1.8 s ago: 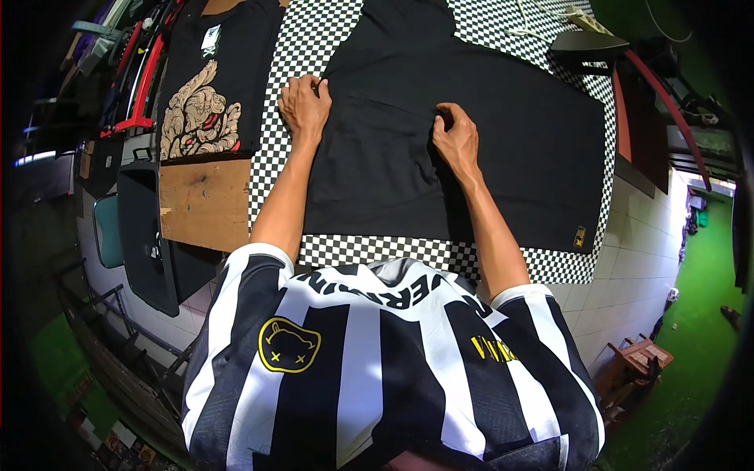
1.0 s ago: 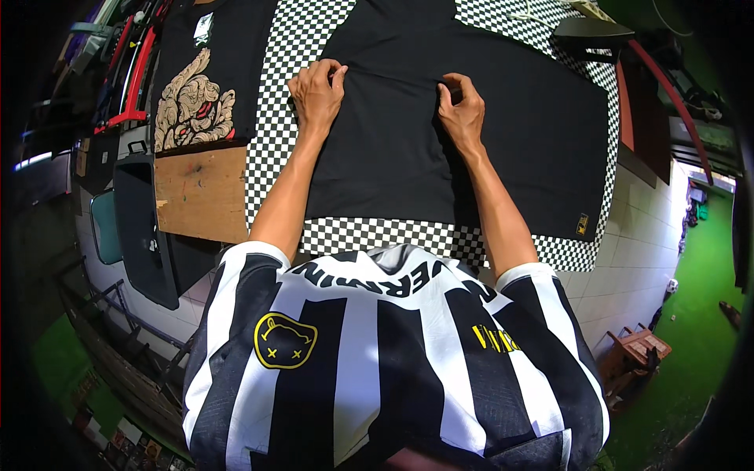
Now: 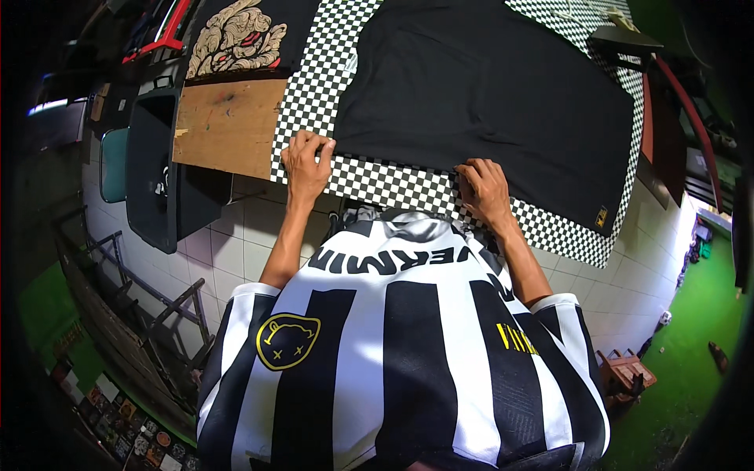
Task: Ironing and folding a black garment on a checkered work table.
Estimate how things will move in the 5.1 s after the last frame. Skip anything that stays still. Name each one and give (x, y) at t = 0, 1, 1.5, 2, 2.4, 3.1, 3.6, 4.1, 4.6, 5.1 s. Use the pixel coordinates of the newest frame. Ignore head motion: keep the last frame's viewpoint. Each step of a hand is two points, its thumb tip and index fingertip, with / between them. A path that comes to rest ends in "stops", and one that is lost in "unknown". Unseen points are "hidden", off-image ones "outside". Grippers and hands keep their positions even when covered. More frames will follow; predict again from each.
black T-shirt with small yellow label: (483, 88) (470, 84) (461, 81) (485, 91) stops
left hand: (334, 144)/(329, 145) (404, 106)/(407, 88) (386, 90)/(380, 82) (452, 150)/(453, 116) (451, 159)/(450, 122) (357, 156)/(347, 122) (423, 186)/(432, 149) (430, 180)/(443, 148) (469, 167)/(479, 135) (439, 152)/(441, 122)
right hand: (466, 181)/(459, 168) (563, 163)/(570, 148) (559, 151)/(562, 147) (530, 173)/(540, 149) (527, 177)/(541, 153) (567, 203)/(579, 182) (453, 185)/(446, 153) (473, 184)/(467, 154) (524, 161)/(538, 137) (543, 173)/(556, 154)

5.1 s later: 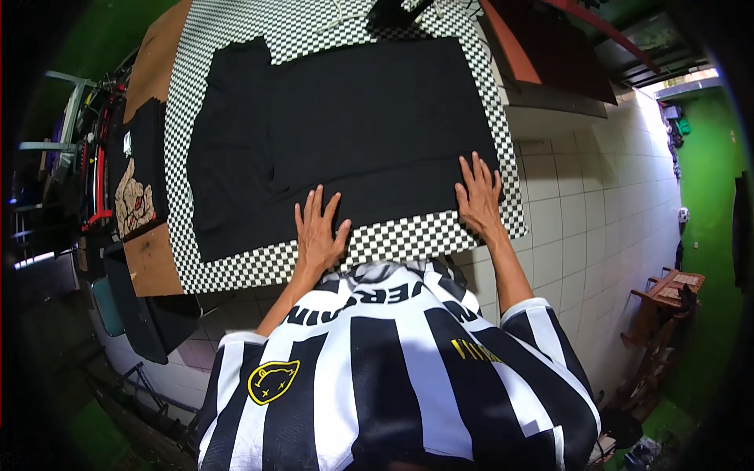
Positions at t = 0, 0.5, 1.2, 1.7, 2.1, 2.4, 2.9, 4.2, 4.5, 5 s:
black electric iron with white cord: (395, 12) (395, 12) (410, 2) (356, 193) (362, 241) (354, 232) (435, 206) (339, 239) (308, 251) (290, 267)
left hand: (347, 222)/(337, 194) (394, 144)/(383, 121) (394, 140)/(383, 115) (329, 228)/(310, 206) (335, 222)/(305, 197) (335, 216)/(304, 191) (338, 214)/(304, 189) (327, 232)/(297, 209) (328, 242)/(301, 218) (311, 255)/(285, 233)
right hand: (461, 187)/(465, 160) (446, 103)/(444, 90) (431, 47)/(430, 31) (434, 140)/(413, 117) (412, 211)/(395, 192) (391, 192)/(379, 170) (473, 163)/(465, 144) (386, 190)/(370, 174) (374, 197)/(359, 181) (356, 214)/(339, 201)

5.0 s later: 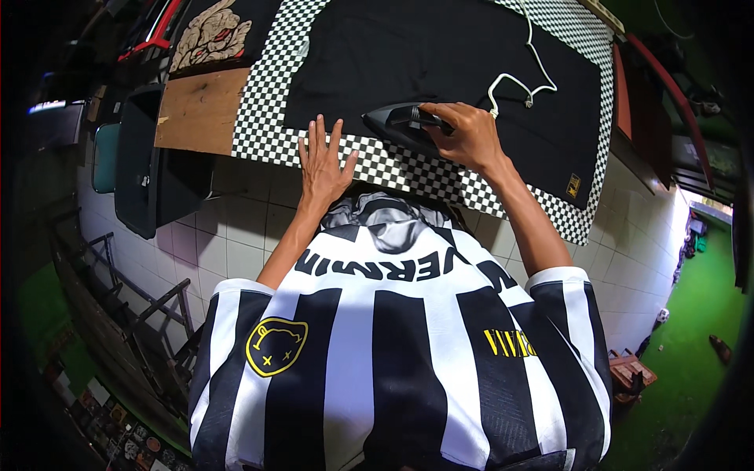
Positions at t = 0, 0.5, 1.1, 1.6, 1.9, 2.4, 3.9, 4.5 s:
black T-shirt with small yellow label: (448, 73) (448, 73) (448, 73) (440, 81) (450, 81) (457, 84) (456, 98) (456, 98)
black electric iron with white cord: (410, 126) (372, 124) (378, 107) (379, 125) (377, 120) (377, 119) (399, 84) (406, 78)
left hand: (356, 153)/(340, 121) (346, 151)/(331, 125) (329, 123)/(322, 119) (358, 43)/(347, 40) (361, 34)/(355, 33) (371, 26)/(364, 21) (373, 132)/(358, 100) (378, 132)/(356, 98)
right hand: (433, 129)/(425, 108) (392, 127)/(384, 107) (405, 110)/(396, 91) (408, 135)/(399, 115) (400, 132)/(392, 112) (398, 134)/(389, 112) (427, 85)/(417, 62) (438, 79)/(428, 58)

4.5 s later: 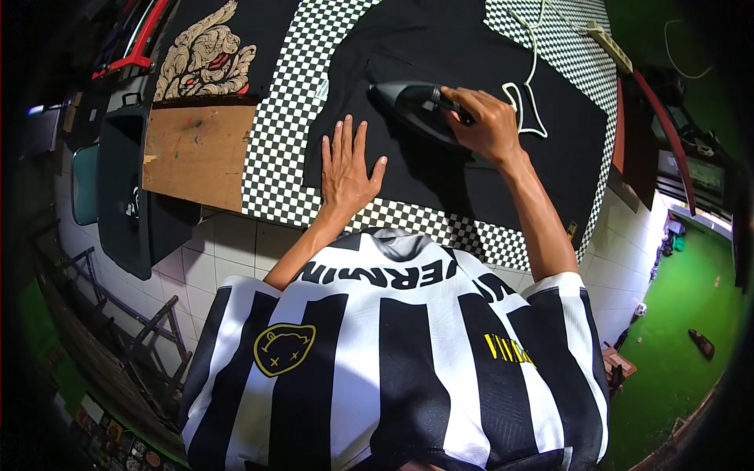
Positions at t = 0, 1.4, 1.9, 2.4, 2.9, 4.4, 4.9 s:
black electric iron with white cord: (418, 110) (419, 114) (422, 76) (470, 57) (507, 7) (522, 53) (522, 53)
left hand: (382, 160)/(360, 123) (395, 146)/(379, 106) (394, 143)/(378, 104) (394, 136)/(378, 99) (408, 96)/(406, 74) (355, 57)/(362, 43) (337, 114)/(330, 110)
right hand: (451, 111)/(444, 91) (451, 106)/(443, 89) (445, 69)/(440, 47) (482, 47)/(478, 24) (521, 24)/(532, 16) (443, 98)/(449, 87) (457, 144)/(458, 134)

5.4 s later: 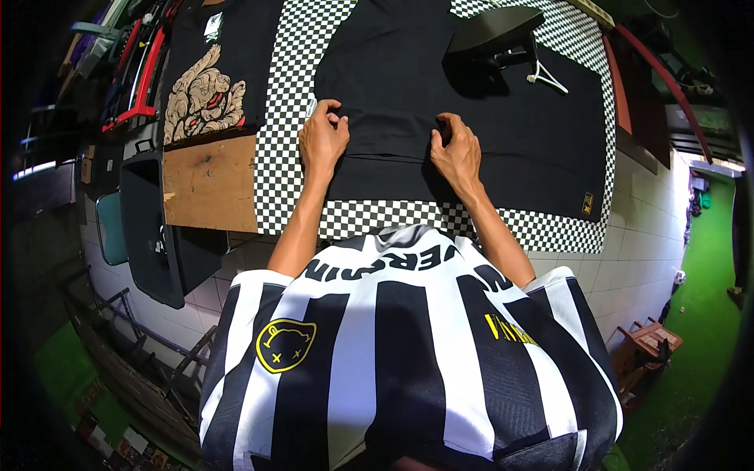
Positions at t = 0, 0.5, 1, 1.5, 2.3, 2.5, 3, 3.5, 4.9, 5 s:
black electric iron with white cord: (497, 38) (497, 38) (497, 38) (497, 38) (497, 38) (497, 38) (484, 46) (406, 139) (396, 117) (406, 113)
left hand: (343, 119)/(335, 108) (339, 161)/(340, 154) (342, 159)/(342, 153) (377, 144)/(367, 111) (393, 150)/(384, 111) (417, 142)/(407, 102) (388, 151)/(377, 119) (345, 166)/(317, 147) (351, 158)/(319, 140) (351, 156)/(320, 139)
right hand: (435, 133)/(443, 120) (440, 164)/(435, 154) (440, 164)/(437, 154) (418, 148)/(411, 117) (445, 138)/(449, 109) (473, 111)/(486, 90) (497, 60)/(500, 51) (444, 118)/(433, 99) (429, 107)/(419, 84) (440, 101)/(431, 78)

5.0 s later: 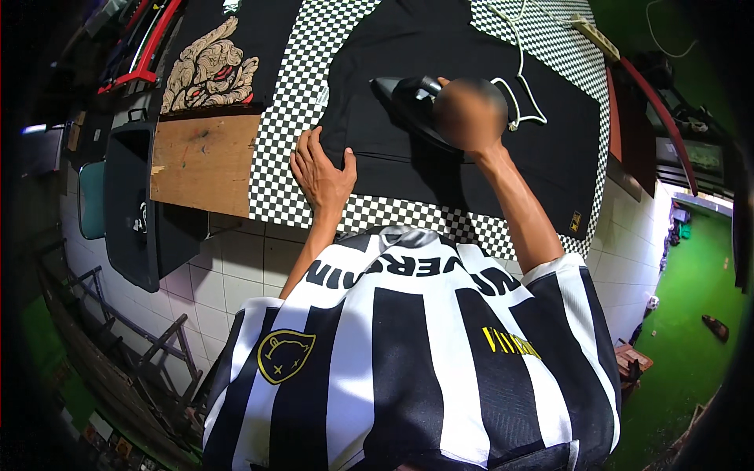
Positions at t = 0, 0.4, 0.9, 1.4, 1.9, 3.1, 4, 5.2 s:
black T-shirt with small yellow label: (457, 120) (457, 120) (457, 120) (457, 120) (457, 120) (457, 120) (458, 137) (447, 154)
black electric iron with white cord: (416, 108) (501, 81) (556, 56) outside (534, 16) (555, 24) stops
left hand: (347, 150)/(318, 128) (345, 136)/(313, 107) (444, 139)/(441, 115) (499, 91)/(499, 68) (490, 86)/(487, 61) (358, 74)/(360, 68) (343, 51)/(321, 61) (274, 72)/(257, 85)
right hand: (445, 104)/(441, 80) (528, 86)/(527, 64) (573, 69)/(578, 58) (557, 13)/(559, 8) (527, 36)/(530, 28) (451, 40)/(452, 33) (546, 124)/(546, 100) (572, 150)/(575, 152)

